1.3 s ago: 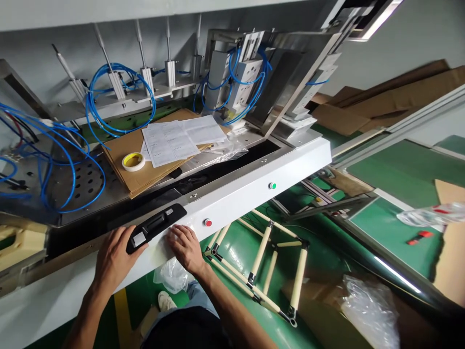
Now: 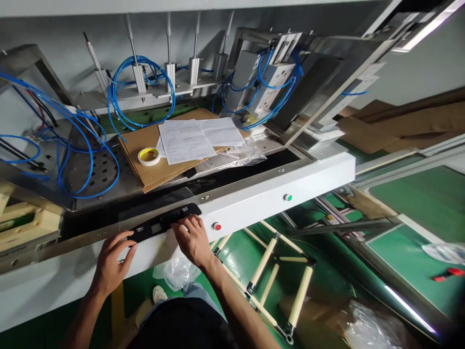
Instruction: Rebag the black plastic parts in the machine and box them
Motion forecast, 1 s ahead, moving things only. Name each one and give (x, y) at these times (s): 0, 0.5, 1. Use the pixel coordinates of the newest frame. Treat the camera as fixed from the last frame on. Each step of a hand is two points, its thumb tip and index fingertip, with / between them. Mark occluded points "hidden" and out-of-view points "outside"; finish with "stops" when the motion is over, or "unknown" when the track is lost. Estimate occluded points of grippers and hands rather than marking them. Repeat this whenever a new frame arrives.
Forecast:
left hand: (133, 245)/(136, 245) (133, 234)/(133, 235) (141, 236)/(140, 225)
right hand: (176, 228)/(168, 222) (178, 216)/(167, 208) (150, 238)/(151, 212)

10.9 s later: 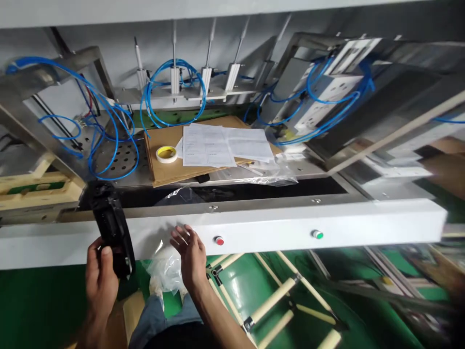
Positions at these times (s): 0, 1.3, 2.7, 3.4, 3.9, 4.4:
long black plastic part: (113, 231) (148, 211) (114, 218) (32, 192) (38, 174) (46, 177)
clear plastic bag: (164, 244) (171, 231) stops
left hand: (109, 245)/(111, 237) (140, 208)/(144, 208) (98, 240)/(100, 232) (49, 257)/(35, 246) (54, 246)/(44, 233) (31, 182)/(27, 175)
right hand: (191, 224)/(183, 225) (192, 234)/(205, 218) (120, 243)/(120, 231) (49, 198)/(47, 178) (39, 175)/(51, 167) (56, 182)/(61, 169)

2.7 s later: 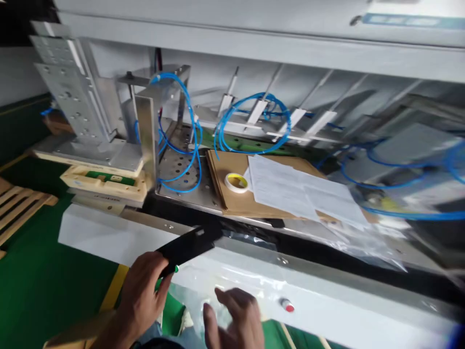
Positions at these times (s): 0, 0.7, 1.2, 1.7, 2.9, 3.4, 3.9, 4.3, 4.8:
long black plastic part: (185, 248) (104, 187) (109, 168) (112, 173) hidden hidden hidden hidden hidden
clear plastic bag: (236, 271) (236, 271) (236, 271) (236, 271) (236, 271) (236, 271) (236, 271) (236, 277) (226, 268)
left hand: (167, 270)/(170, 261) (103, 261)/(95, 245) (105, 247)/(100, 231) (100, 173)/(97, 164) unknown
right hand: (204, 291)/(209, 278) (115, 197)/(119, 177) (111, 170)/(120, 164) (121, 181)/(127, 169) outside/(294, 337) outside outside (255, 275)/(268, 250) (253, 272)/(268, 248)

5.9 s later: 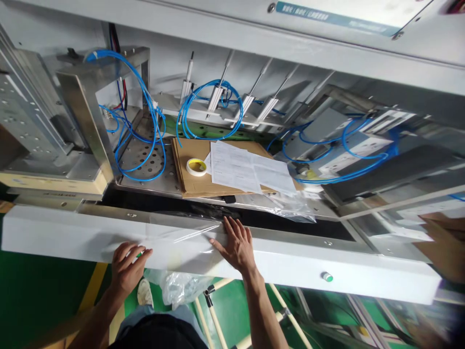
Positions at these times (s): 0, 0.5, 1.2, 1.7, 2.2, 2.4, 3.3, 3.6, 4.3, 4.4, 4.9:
left hand: (142, 252)/(152, 251) (143, 252)/(145, 245) (149, 243)/(151, 253) (151, 241)/(151, 250) (152, 244)/(148, 253) (147, 238)/(144, 244) (156, 227)/(151, 229) (137, 217)/(132, 221) (150, 240)/(145, 248) (149, 239)/(144, 247) (144, 244)/(143, 246)
right hand: (211, 237)/(223, 216) (185, 234)/(187, 215) (160, 219)/(155, 208) (155, 220)/(151, 217) (152, 230)/(151, 212) (147, 245)/(152, 211) (145, 247)/(151, 212) (145, 249)/(151, 212) (146, 250)/(153, 209) stops

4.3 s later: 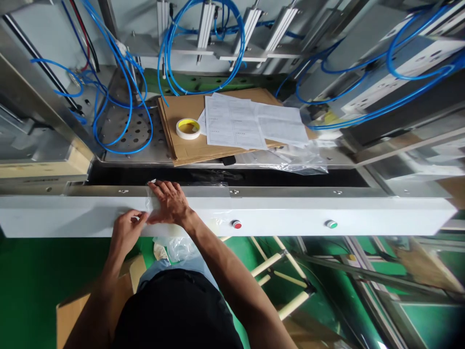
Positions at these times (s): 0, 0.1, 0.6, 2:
clear plastic bag: (186, 207) (186, 207) (187, 207) (178, 198)
left hand: (149, 212)/(145, 220) (147, 211)/(145, 219) (144, 216)/(145, 218) (151, 204)/(147, 195)
right hand: (147, 221)/(149, 182) (148, 222)/(147, 181) (146, 221)/(147, 181) (214, 221)/(216, 213)

